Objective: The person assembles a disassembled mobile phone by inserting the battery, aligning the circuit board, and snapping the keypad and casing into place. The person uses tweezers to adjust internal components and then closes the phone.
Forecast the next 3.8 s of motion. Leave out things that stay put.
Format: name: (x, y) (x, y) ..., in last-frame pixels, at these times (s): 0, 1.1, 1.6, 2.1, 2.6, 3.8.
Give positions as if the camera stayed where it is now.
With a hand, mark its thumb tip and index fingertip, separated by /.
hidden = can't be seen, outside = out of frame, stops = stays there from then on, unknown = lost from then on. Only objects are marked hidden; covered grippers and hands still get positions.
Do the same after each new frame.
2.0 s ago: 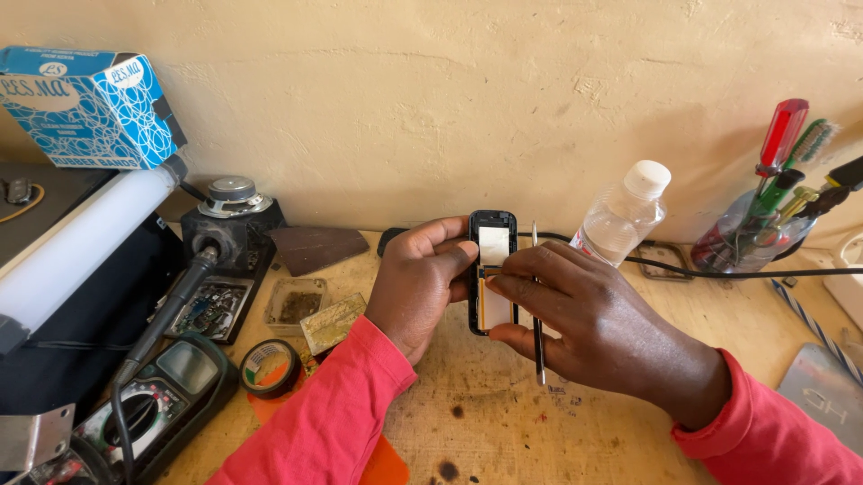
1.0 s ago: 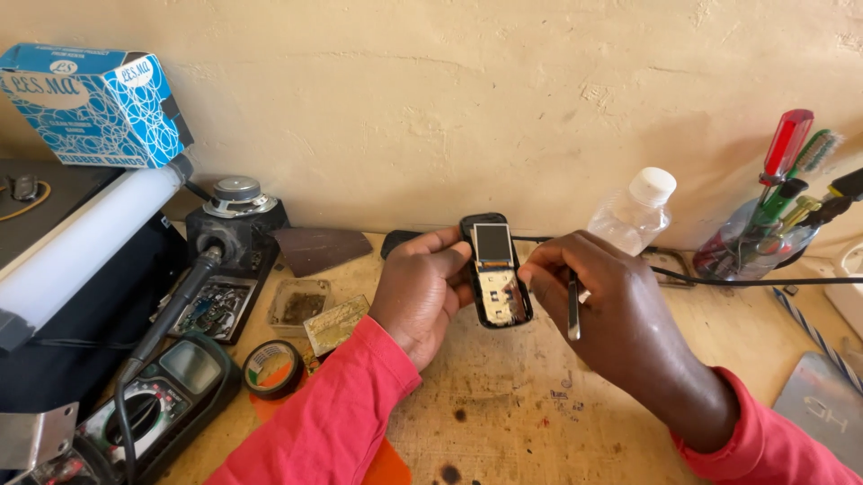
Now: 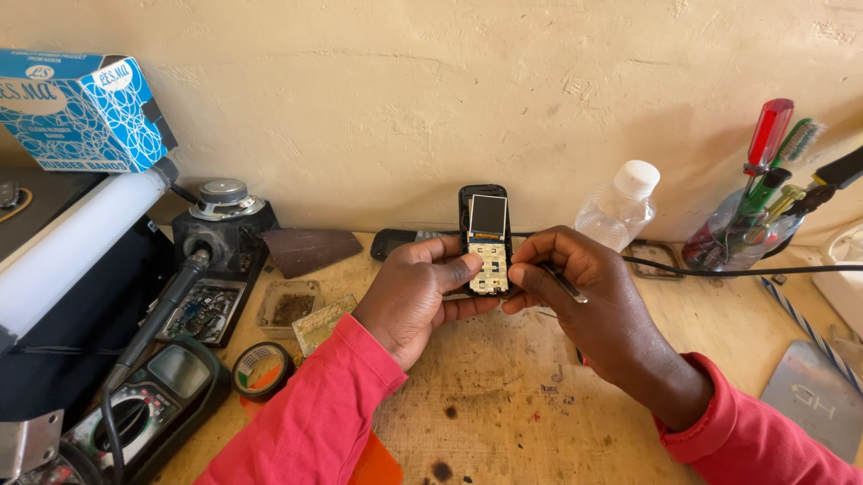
opened black phone with exposed circuit board and screen: (485, 241) (485, 233) (479, 230) (480, 226) (474, 222) (466, 224)
metal tweezers: (562, 283) (547, 294) (548, 290) (549, 284) (548, 287) (541, 294)
left hand: (477, 257)/(492, 249) (478, 257)/(487, 241) (469, 240)/(483, 243) (475, 241)/(483, 240) (465, 242)/(478, 232) (478, 246)/(480, 236)
right hand: (513, 272)/(514, 271) (499, 298)/(508, 272) (509, 284)/(508, 267) (515, 277)/(512, 269) (512, 278)/(506, 269) (504, 270)/(504, 276)

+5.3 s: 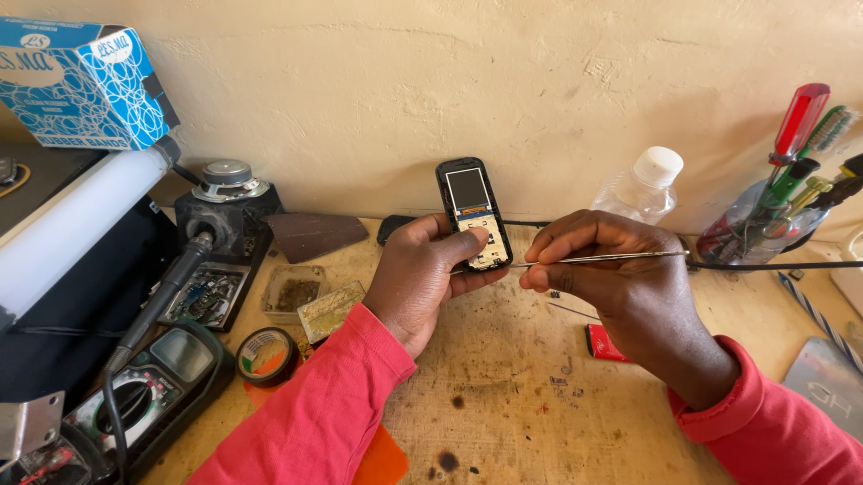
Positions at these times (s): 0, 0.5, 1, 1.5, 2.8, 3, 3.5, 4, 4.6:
opened black phone with exposed circuit board and screen: (473, 216) (474, 214) (474, 214) (471, 214) (471, 209) (478, 210) (495, 218) stops
metal tweezers: (600, 259) (603, 257) (599, 262) (600, 269) (615, 265) (593, 283) (583, 270) (591, 270) (594, 270)
left hand: (485, 232)/(494, 227) (485, 232)/(494, 225) (485, 230)/(493, 226) (483, 233)/(489, 228) (486, 233)/(487, 223) (494, 240)/(491, 224) (504, 249)/(507, 227) stops
right hand: (524, 280)/(544, 270) (528, 276)/(549, 265) (526, 278)/(546, 269) (525, 282)/(545, 277) (536, 264)/(534, 275) (540, 249)/(524, 246) (519, 265)/(493, 243) (515, 268)/(501, 253) (516, 268)/(507, 254)

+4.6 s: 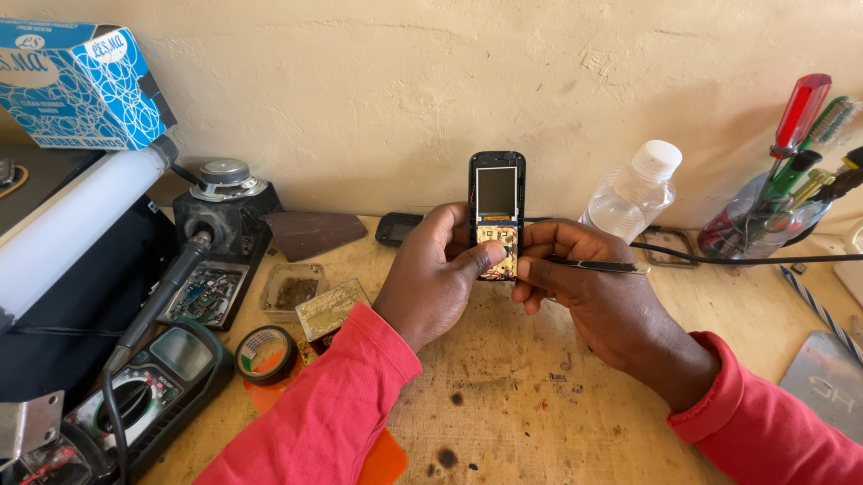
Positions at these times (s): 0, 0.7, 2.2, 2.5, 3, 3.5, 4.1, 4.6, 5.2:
opened black phone with exposed circuit board and screen: (496, 217) (503, 217) (502, 216) (504, 219) (503, 222) (486, 218) (483, 219) (478, 215) (476, 214)
metal tweezers: (593, 265) (603, 266) (591, 267) (590, 269) (592, 268) (584, 285) (558, 310) (550, 317) (531, 301)
left hand: (501, 245)/(495, 216) (507, 247)/(498, 215) (494, 264)/(502, 229) (494, 270)/(503, 229) (503, 251)/(509, 234) (494, 236)/(499, 233) (497, 241)/(498, 233) stops
right hand: (515, 264)/(506, 250) (519, 258)/(503, 247) (517, 258)/(503, 243) (513, 264)/(505, 253) (514, 266)/(507, 258) (525, 264)/(520, 266) (526, 265)/(525, 272) (525, 260)/(530, 275) (530, 250)/(523, 261)

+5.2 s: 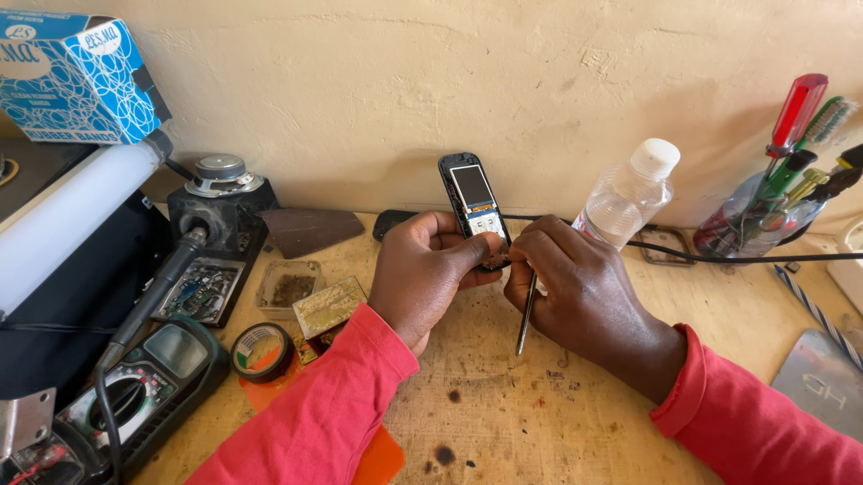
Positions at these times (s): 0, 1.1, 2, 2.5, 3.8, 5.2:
opened black phone with exposed circuit board and screen: (473, 212) (466, 207) (477, 205) (494, 224) (501, 235) (503, 234)
metal tweezers: (529, 299) (527, 299) (593, 273) (596, 264) (599, 260) (586, 265)
left hand: (500, 237)/(493, 230) (494, 226)/(479, 225) (490, 232)/(485, 223) (504, 252)/(501, 237) (513, 265)/(509, 246) (482, 220)/(491, 220)
right hand: (527, 248)/(521, 259) (518, 250)/(514, 272) (540, 245)/(521, 257) (516, 251)/(504, 246) (521, 250)/(509, 242) (506, 261)/(494, 241)

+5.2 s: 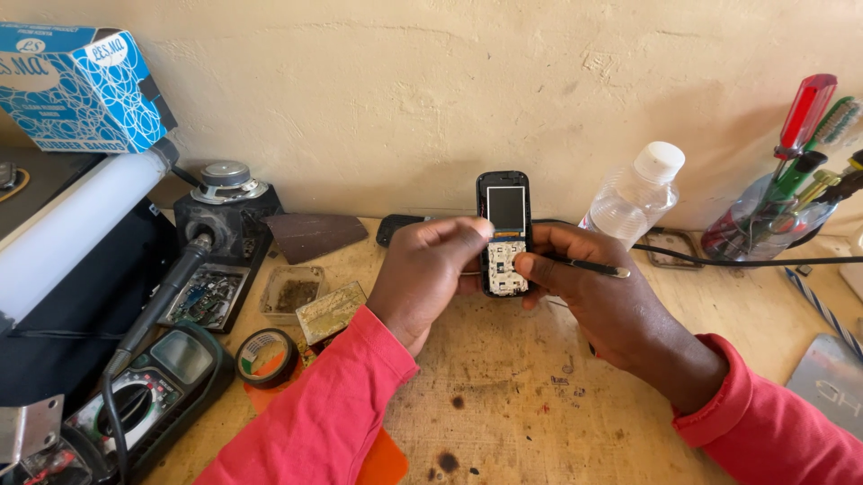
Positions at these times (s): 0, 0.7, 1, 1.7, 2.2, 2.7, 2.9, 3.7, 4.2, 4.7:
left hand: (484, 221)/(493, 221) (459, 224)/(464, 265) (472, 221)/(490, 237) (466, 243)/(467, 263) (480, 236)/(483, 260) (467, 231)/(460, 272) (468, 235)/(466, 271) (467, 232)/(463, 271) (465, 234)/(462, 270) (466, 231)/(465, 256)
right hand: (507, 262)/(496, 242) (496, 273)/(485, 259) stops

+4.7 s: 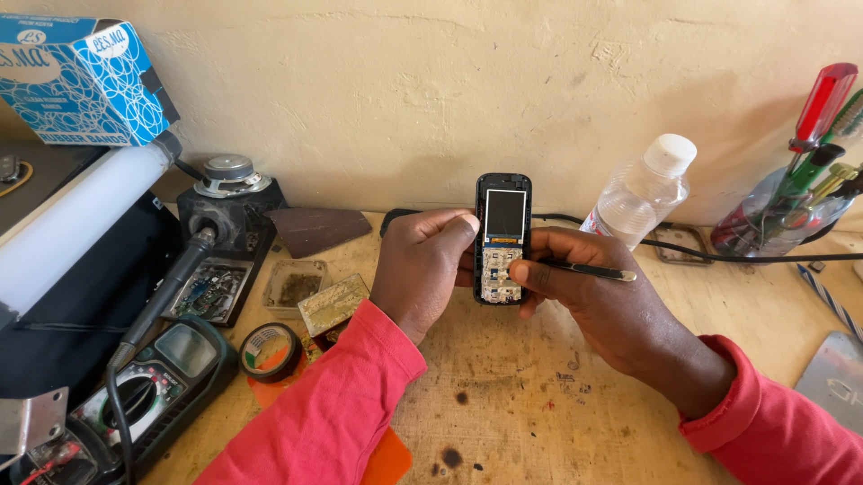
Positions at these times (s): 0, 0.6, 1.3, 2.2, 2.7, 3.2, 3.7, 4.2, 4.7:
opened black phone with exposed circuit board and screen: (503, 238) (502, 241) (502, 240) (497, 237) (502, 232) (503, 235) (503, 242) (509, 259) (506, 282)
metal tweezers: (588, 271) (585, 272) (586, 272) (585, 272) (590, 271) (589, 266) (606, 259) (600, 287) (595, 238)
left hand: (470, 228)/(468, 253) (469, 231)/(459, 265) (470, 230)/(460, 268) (468, 230)/(464, 264) (498, 268)/(509, 236) (497, 268)/(500, 233) (509, 265)/(513, 233) (512, 281)/(521, 246) (498, 295)/(526, 277)
right hand: (502, 270)/(493, 255) (501, 270)/(492, 255) (499, 269)/(493, 258) (502, 265)/(494, 268) (507, 269)/(496, 259) (510, 274)/(501, 263) (514, 262)/(498, 257) (536, 238)/(519, 228) (530, 251)/(533, 244)

